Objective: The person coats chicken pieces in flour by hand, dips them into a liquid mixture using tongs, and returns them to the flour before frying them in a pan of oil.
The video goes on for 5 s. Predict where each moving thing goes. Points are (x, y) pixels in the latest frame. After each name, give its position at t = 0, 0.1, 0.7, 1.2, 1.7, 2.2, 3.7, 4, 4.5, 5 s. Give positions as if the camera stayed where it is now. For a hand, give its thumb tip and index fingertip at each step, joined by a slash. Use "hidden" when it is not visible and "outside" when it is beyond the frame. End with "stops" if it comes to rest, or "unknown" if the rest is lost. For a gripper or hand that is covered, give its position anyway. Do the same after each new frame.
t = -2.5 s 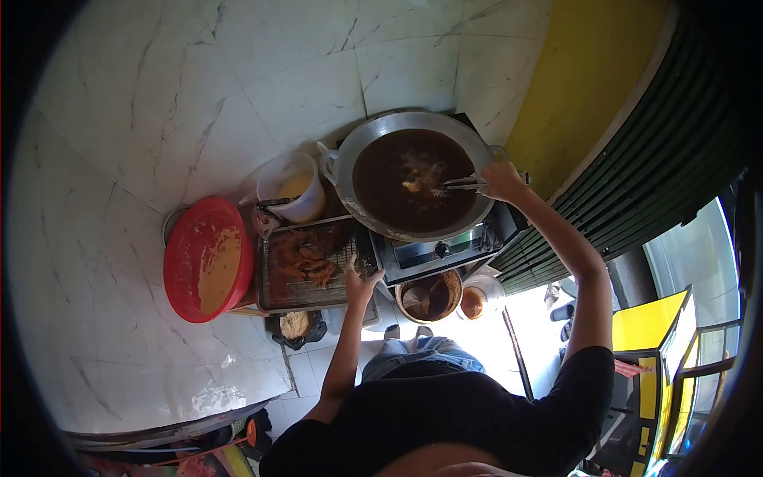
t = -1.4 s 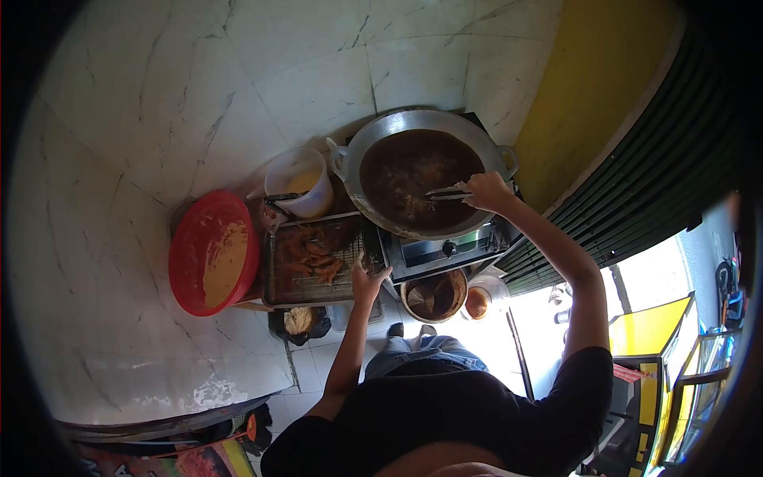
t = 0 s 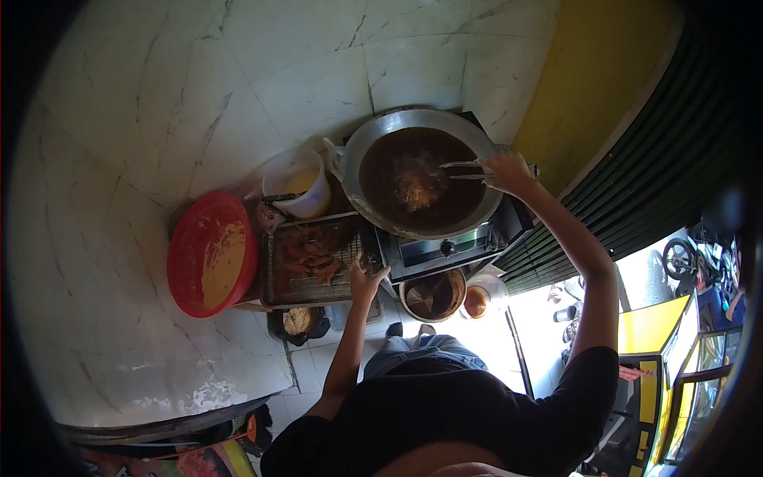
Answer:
metal tongs with green grips: (475, 171) (477, 173) (453, 189) (430, 165) (456, 153) (488, 179) (441, 156) (459, 164) (480, 185) (460, 200)
golden battered chicken piece: (415, 192) (415, 192) (409, 196) (383, 175) (420, 156) hidden hidden hidden hidden hidden
right hand: (489, 182)/(484, 164) (495, 185)/(486, 162) (472, 202)/(459, 179) (450, 175)/(438, 158) (473, 161)/(467, 150) (501, 183)/(499, 179) (454, 164)/(448, 155) (474, 166)/(472, 164) (492, 189)/(490, 183) (478, 210)/(472, 195)

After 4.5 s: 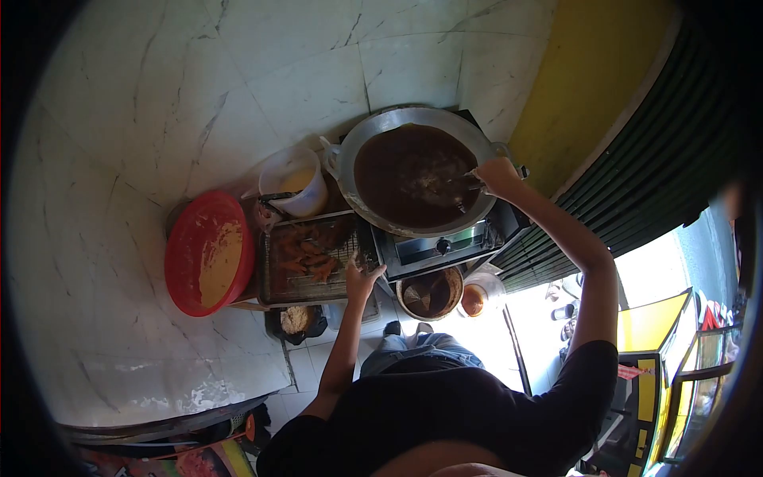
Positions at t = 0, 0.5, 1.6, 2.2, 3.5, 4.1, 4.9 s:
metal tongs with green grips: (476, 182) (455, 198) (444, 163) (461, 172) (461, 148) stops
golden battered chicken piece: hidden hidden (402, 163) (428, 167) (402, 164) (415, 162) (407, 156)
right hand: (488, 186)/(486, 181) (473, 208)/(468, 193) (468, 175)/(458, 155) (478, 177)/(471, 166) (476, 165)/(473, 137) (472, 164)/(460, 132) (472, 158)/(468, 145)

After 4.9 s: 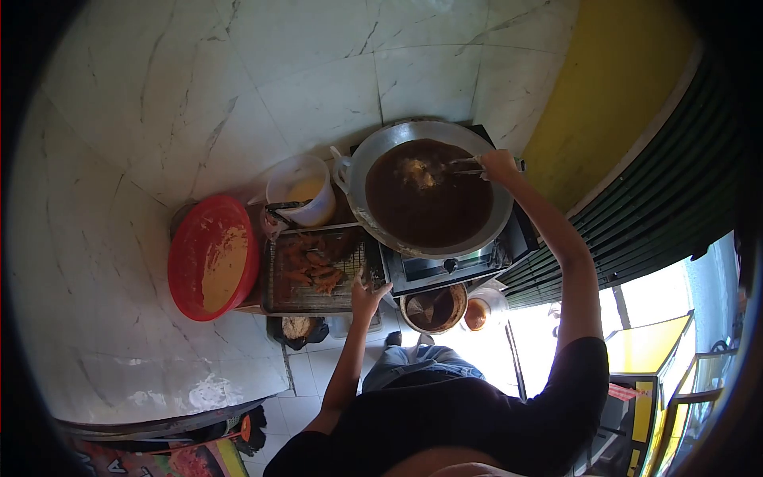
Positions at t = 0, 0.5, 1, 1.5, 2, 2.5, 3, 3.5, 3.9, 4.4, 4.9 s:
metal tongs with green grips: (471, 166) (479, 200) (467, 207) (479, 199) (390, 210) (316, 283) (332, 266) (324, 268) stops
golden battered chicken piece: (418, 173) (435, 181) stops
golden battered chicken piece: hidden hidden (426, 209) (418, 179) stops
raw chicken piece: hidden hidden hidden hidden hidden hidden hidden hidden hidden (267, 212) (226, 219)
left hand: (390, 285)/(372, 269) (391, 285)/(373, 268) (390, 285)/(370, 268) (377, 280)/(356, 270) (335, 346)/(326, 343) (319, 413)/(315, 413) (218, 322)/(208, 316) (220, 292)/(212, 285) (231, 241)/(227, 233) (230, 239)/(227, 233) (226, 234)/(226, 229)
right hand: (485, 178)/(482, 164) (496, 213)/(494, 198) (487, 222)/(476, 198) (505, 216)/(498, 197) (412, 244)/(419, 230) (326, 307)/(333, 288) (328, 294)/(333, 265) (288, 268)/(291, 262) (266, 226)/(261, 215) (265, 223)/(263, 218) (223, 221)/(223, 217)

